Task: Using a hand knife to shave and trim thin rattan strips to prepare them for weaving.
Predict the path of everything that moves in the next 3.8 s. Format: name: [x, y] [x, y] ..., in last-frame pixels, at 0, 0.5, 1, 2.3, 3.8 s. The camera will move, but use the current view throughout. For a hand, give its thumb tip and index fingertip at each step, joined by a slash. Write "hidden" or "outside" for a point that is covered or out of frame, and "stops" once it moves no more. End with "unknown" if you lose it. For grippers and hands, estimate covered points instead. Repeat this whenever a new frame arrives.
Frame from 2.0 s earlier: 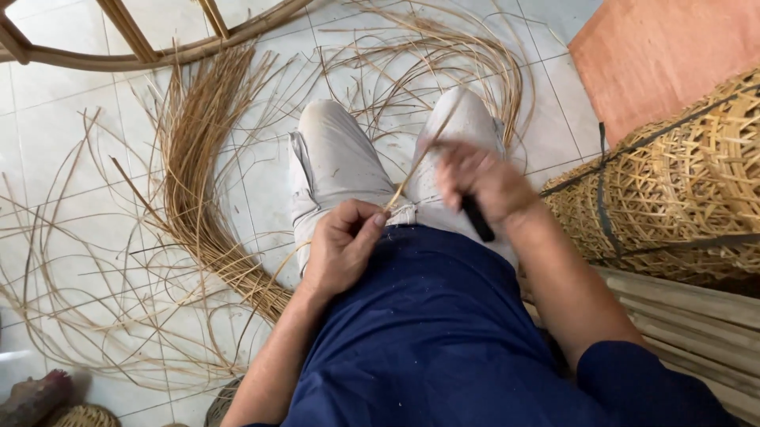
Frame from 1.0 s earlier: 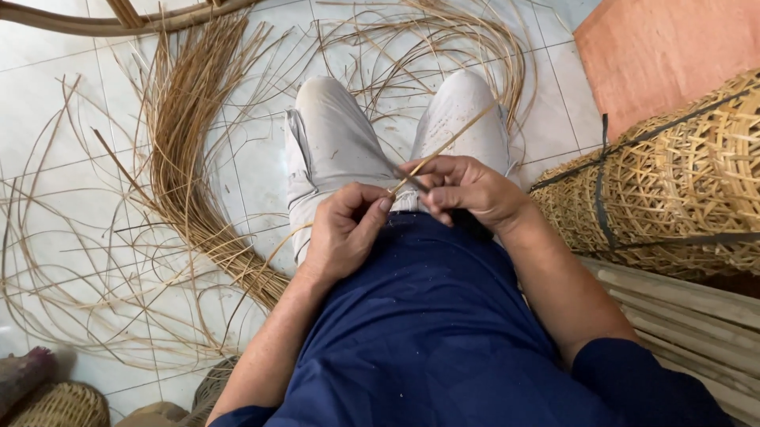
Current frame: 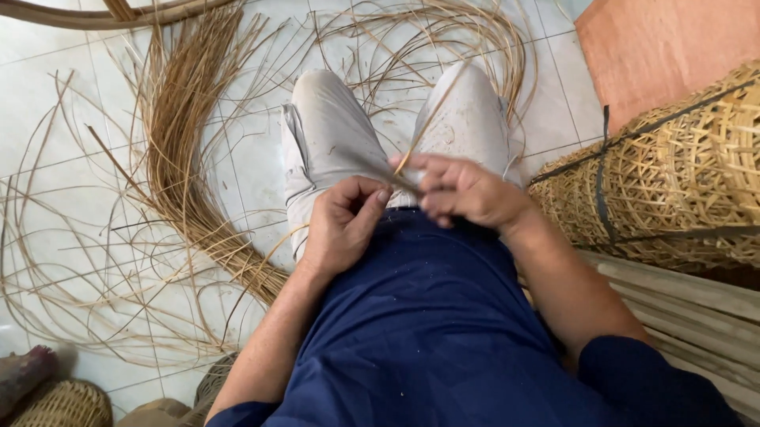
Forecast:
black-handled knife: [411, 187] [415, 184] [438, 154] [435, 154] [390, 189]
right hand: [421, 206]/[397, 163] [416, 199]/[396, 164] [440, 167]/[422, 125] [438, 168]/[420, 130] [397, 203]/[385, 148]

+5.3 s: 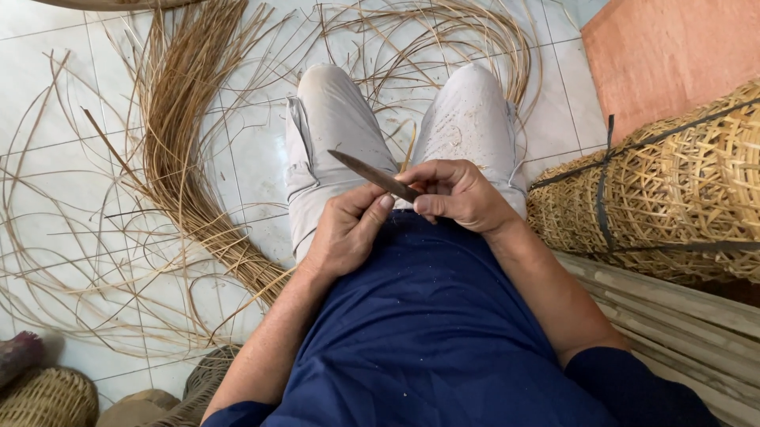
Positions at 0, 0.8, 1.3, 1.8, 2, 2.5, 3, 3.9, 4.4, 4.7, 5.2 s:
black-handled knife: [406, 193] [441, 177] [501, 107] [489, 138] [489, 153] [469, 123] [447, 165] [407, 171] [404, 168] [401, 166] [399, 177]
thin rattan strip: [400, 178] [397, 181] [388, 176] [398, 174] [403, 174] [395, 171] [390, 171] [403, 163] [399, 157] [392, 152] [389, 164]
left hand: [392, 191]/[407, 179] [385, 191]/[393, 187] [376, 186]/[382, 180] [383, 184]/[387, 183] [388, 183]/[391, 186] [382, 184]/[386, 186] [378, 183]/[384, 186] [404, 178]/[414, 170] [401, 170]/[409, 155] [389, 163]/[398, 151] [388, 168]/[395, 151]
right hand: [413, 206]/[402, 177] [437, 178]/[423, 152] [504, 108]/[483, 74] [487, 135]/[471, 98] [484, 140]/[461, 124] [470, 140]/[453, 98] [438, 153]/[423, 111] [412, 188]/[402, 142] [408, 184]/[411, 145] [398, 180]/[394, 146] [403, 190]/[398, 136]

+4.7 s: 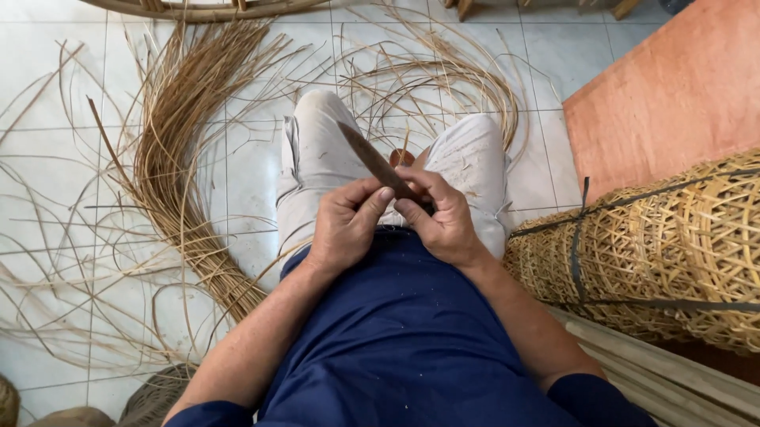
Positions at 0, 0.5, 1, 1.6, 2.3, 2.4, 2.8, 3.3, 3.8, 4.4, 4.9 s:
black-handled knife: [401, 190] [399, 200] [424, 182] [473, 145] [419, 204] [461, 168] [442, 193] [401, 259] [432, 223] [457, 194] [408, 197]
thin rattan strip: [395, 176] [390, 186] [394, 186] [388, 187] [382, 187] [381, 186] [383, 187] [369, 178] [375, 179] [370, 169] [404, 176]
left hand: [393, 184]/[402, 174] [390, 189]/[398, 175] [385, 189]/[393, 174] [374, 198]/[380, 197] [370, 197]/[372, 201] [366, 196]/[369, 201] [371, 198]/[375, 202] [357, 189]/[360, 195] [361, 189]/[366, 191] [357, 173]/[364, 175] [398, 179]/[396, 189]
right hand: [397, 202]/[397, 170] [400, 212]/[403, 162] [426, 190]/[424, 158] [472, 160]/[464, 124] [413, 203]/[401, 169] [456, 168]/[444, 134] [434, 189]/[420, 154] [448, 324]/[349, 240] [439, 334]/[334, 279] [464, 178]/[428, 155] [407, 208]/[393, 168]

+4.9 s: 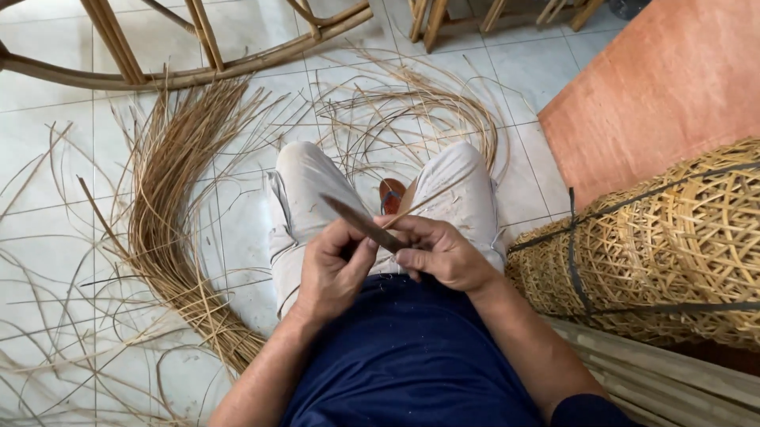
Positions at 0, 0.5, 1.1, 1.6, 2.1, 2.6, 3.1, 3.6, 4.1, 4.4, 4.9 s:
black-handled knife: [394, 244] [388, 248] [391, 243] [387, 241] [383, 238] [386, 240] [386, 240] [386, 243] [408, 228] [390, 251] [386, 254]
right hand: [395, 255]/[375, 218] [393, 259]/[374, 215] [392, 256]/[381, 207] [388, 255]/[380, 211] [384, 251]/[386, 214] [384, 251]/[377, 221] [389, 252]/[380, 215] [388, 253]/[378, 211] [409, 239]/[406, 201] [390, 264]/[387, 227] [388, 264]/[378, 220]

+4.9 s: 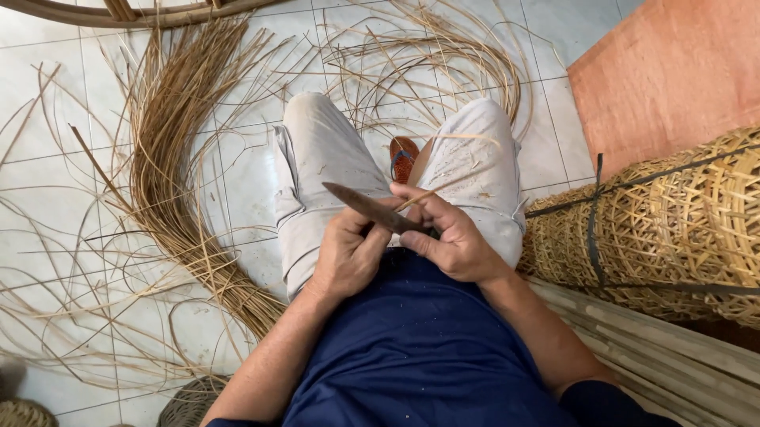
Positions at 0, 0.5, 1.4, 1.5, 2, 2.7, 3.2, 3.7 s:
black-handled knife: [401, 225] [405, 212] [460, 197] [472, 174] [432, 222] [460, 209] [446, 217] [486, 179]
left hand: [395, 215]/[409, 206] [392, 214]/[394, 215] [390, 215]/[396, 213] [386, 210]/[391, 210] [387, 203]/[394, 209] [391, 206]/[398, 206] [393, 218]/[395, 221] [396, 218]/[392, 228]
right hand: [402, 235]/[393, 187] [404, 226]/[394, 198] [451, 187]/[436, 154] [471, 167]/[456, 131] [442, 202]/[428, 158] [452, 207]/[435, 166] [438, 211]/[427, 188] [481, 167]/[472, 130]

